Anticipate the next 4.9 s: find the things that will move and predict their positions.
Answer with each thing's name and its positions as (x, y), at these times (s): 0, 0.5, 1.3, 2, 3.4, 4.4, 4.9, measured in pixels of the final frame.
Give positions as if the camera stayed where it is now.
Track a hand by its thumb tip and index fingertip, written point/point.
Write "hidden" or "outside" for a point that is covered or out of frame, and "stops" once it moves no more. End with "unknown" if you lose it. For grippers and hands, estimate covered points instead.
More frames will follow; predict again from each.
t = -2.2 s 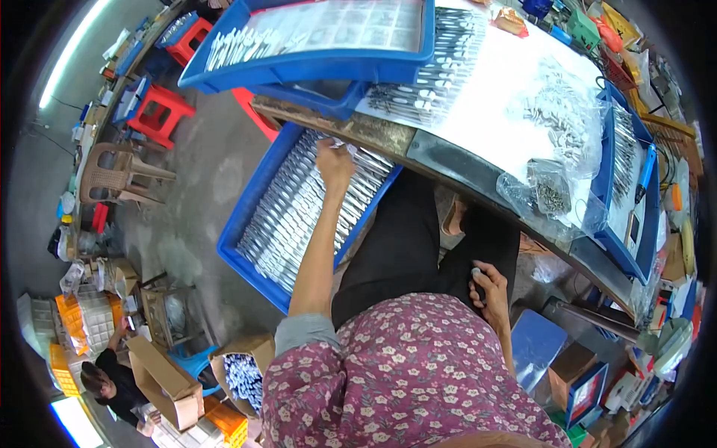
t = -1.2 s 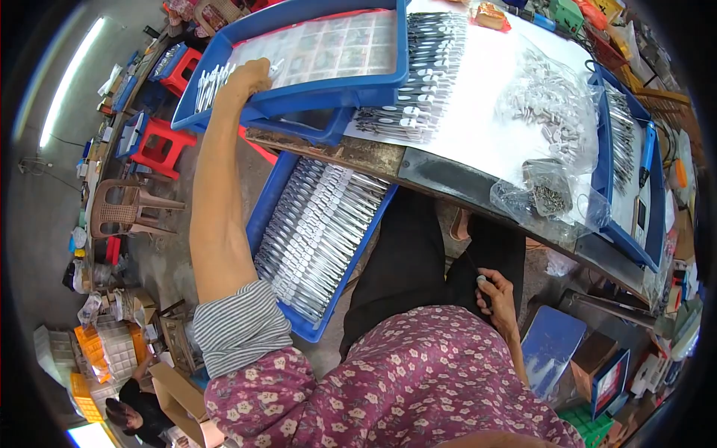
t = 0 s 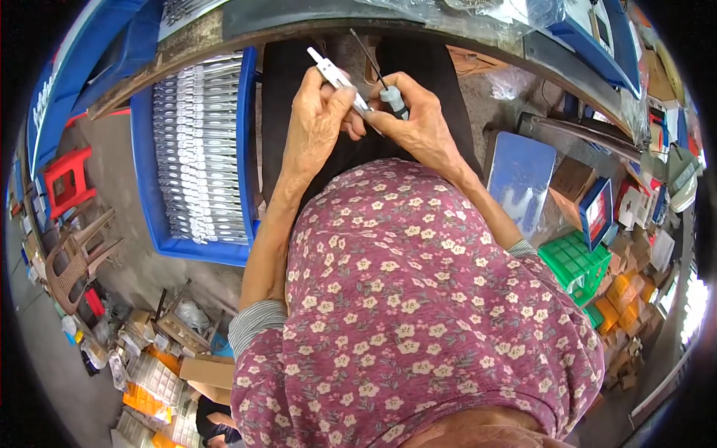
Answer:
white and silver drafting compass: (343, 87) (346, 106) (346, 106) (336, 111) (295, 113) (304, 107) (303, 107)
screwdriver with pale blue-grey handle: (391, 96) (390, 102) (398, 100) (378, 113) (357, 125) (345, 121) (342, 121)
left hand: (351, 87)/(351, 81) (360, 116)/(326, 76) (346, 109)/(341, 76) (339, 115)/(342, 80) (303, 107)/(306, 99) stops
right hand: (373, 114)/(377, 98) (373, 122)/(371, 108) (376, 118)/(374, 102) (359, 133)/(362, 114) (358, 132)/(351, 115) (372, 139)/(352, 119) (367, 139)/(348, 121)

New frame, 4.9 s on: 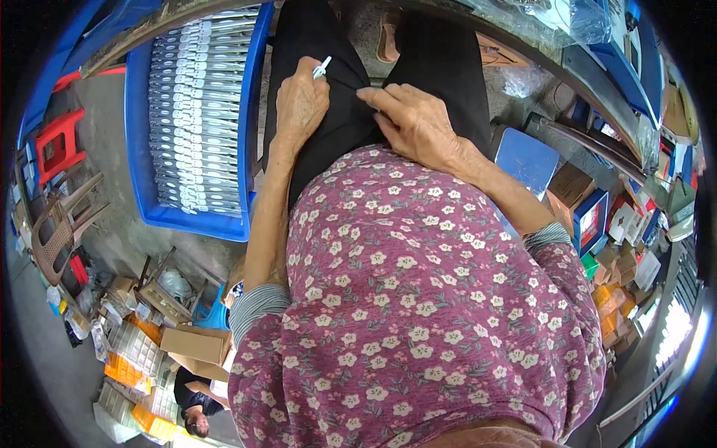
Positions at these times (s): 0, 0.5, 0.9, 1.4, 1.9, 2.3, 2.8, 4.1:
screwdriver with pale blue-grey handle: (360, 95) (359, 97) (372, 105) (374, 103) (367, 104) (376, 109) (368, 99) (375, 102)
left hand: (317, 78)/(316, 71) (324, 80)/(317, 72) (326, 82)/(318, 74) (327, 77)/(319, 69) (329, 78)/(321, 69) (329, 76)/(321, 69) (322, 72)/(314, 68) (332, 81)/(323, 80)
right hand: (383, 117)/(366, 96) (379, 121)/(366, 98) (370, 107)/(362, 89) (377, 99)/(360, 94) (366, 108)/(364, 98) (371, 97)/(364, 94) (368, 106)/(359, 97) (382, 127)/(363, 98)

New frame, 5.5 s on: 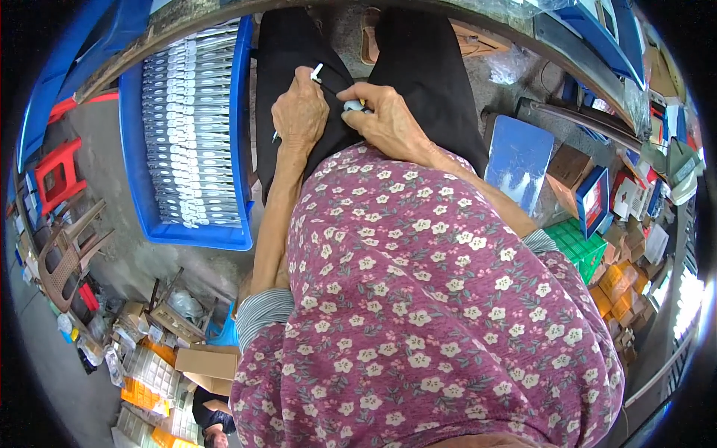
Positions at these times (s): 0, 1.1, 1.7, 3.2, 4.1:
white and silver drafting compass: (313, 78) (315, 91) (341, 80) (341, 82) (206, 97)
screwdriver with pale blue-grey handle: (352, 105) (357, 89) (370, 76) (378, 78) (373, 88)
left hand: (314, 83)/(306, 79) (311, 74)/(311, 57) (342, 87)/(332, 69) (349, 96)/(322, 73) (181, 89)/(188, 89)
right hand: (353, 114)/(347, 99) (348, 103)/(345, 96) (359, 90)/(357, 74) (363, 92)/(367, 75) (367, 102)/(361, 88)

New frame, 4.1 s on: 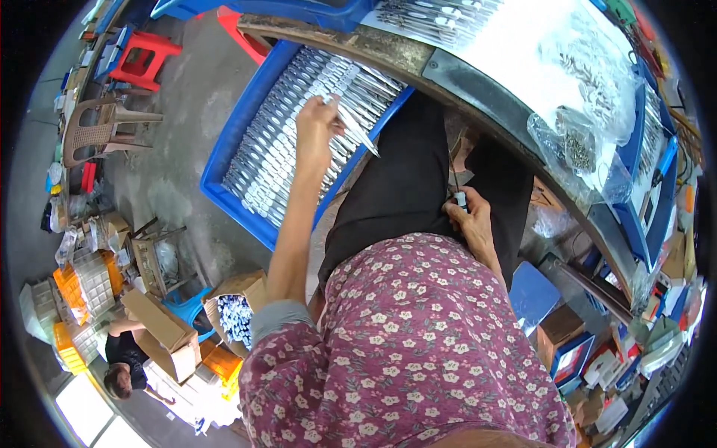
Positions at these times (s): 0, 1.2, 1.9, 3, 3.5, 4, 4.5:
white and silver drafting compass: (348, 123) (315, 77) (330, 63) (331, 64) (331, 57) stops
left hand: (336, 101)/(339, 105) (318, 75)/(314, 73) (328, 54)/(326, 55) (327, 58)/(323, 57) (339, 56)/(334, 53) (340, 53)/(331, 59) (341, 57)/(339, 56)

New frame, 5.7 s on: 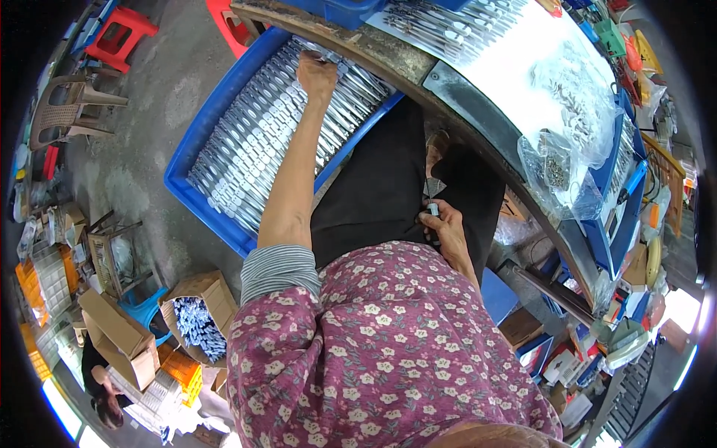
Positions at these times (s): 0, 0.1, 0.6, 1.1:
left hand: (327, 63)/(319, 59) (329, 63)/(320, 56) (338, 67)/(336, 59) (330, 69)/(330, 58)

